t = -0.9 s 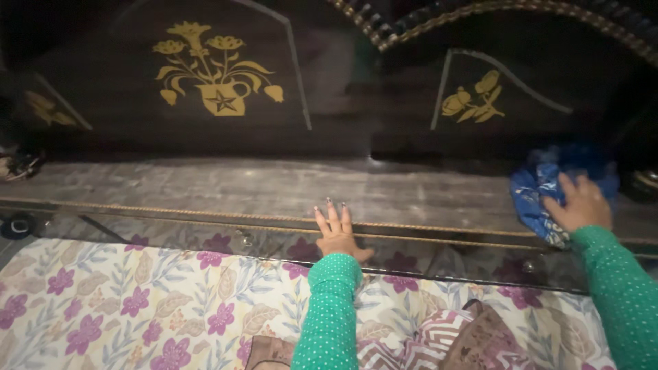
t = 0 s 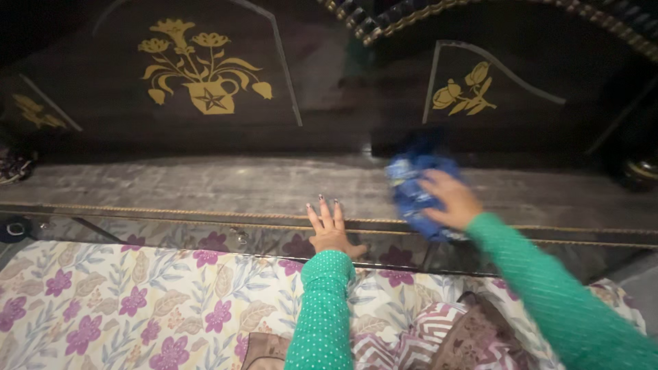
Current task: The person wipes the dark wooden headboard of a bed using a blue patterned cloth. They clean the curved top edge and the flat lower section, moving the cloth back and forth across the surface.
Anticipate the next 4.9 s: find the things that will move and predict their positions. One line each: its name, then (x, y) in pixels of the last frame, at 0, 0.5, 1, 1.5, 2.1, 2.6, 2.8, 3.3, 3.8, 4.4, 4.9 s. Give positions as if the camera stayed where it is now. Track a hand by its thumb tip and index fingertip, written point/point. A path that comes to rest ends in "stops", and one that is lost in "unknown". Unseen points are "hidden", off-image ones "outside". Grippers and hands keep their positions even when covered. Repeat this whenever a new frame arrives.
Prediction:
blue patterned cloth: (424, 195) (521, 177) (383, 193) (547, 180) (370, 188) (542, 178) (456, 171) (424, 184) (527, 182) (401, 196) (557, 203)
left hand: (366, 249)/(335, 200) (366, 248)/(335, 200) (365, 249)/(335, 200) (365, 248)/(335, 199) (364, 252)/(334, 203) (364, 250)/(334, 201) (364, 251)/(334, 202) (364, 253)/(332, 203) (362, 252)/(332, 202) (363, 253)/(332, 204) (392, 250)/(364, 207)
right hand: (428, 213)/(424, 181) (477, 181)/(501, 162) (389, 222)/(375, 190) (513, 179)/(542, 160) (375, 215)/(362, 183) (513, 178)/(540, 157) (424, 182)/(437, 162) (423, 195)/(424, 163) (485, 187)/(508, 163) (403, 236)/(395, 198) (541, 241)/(545, 204)

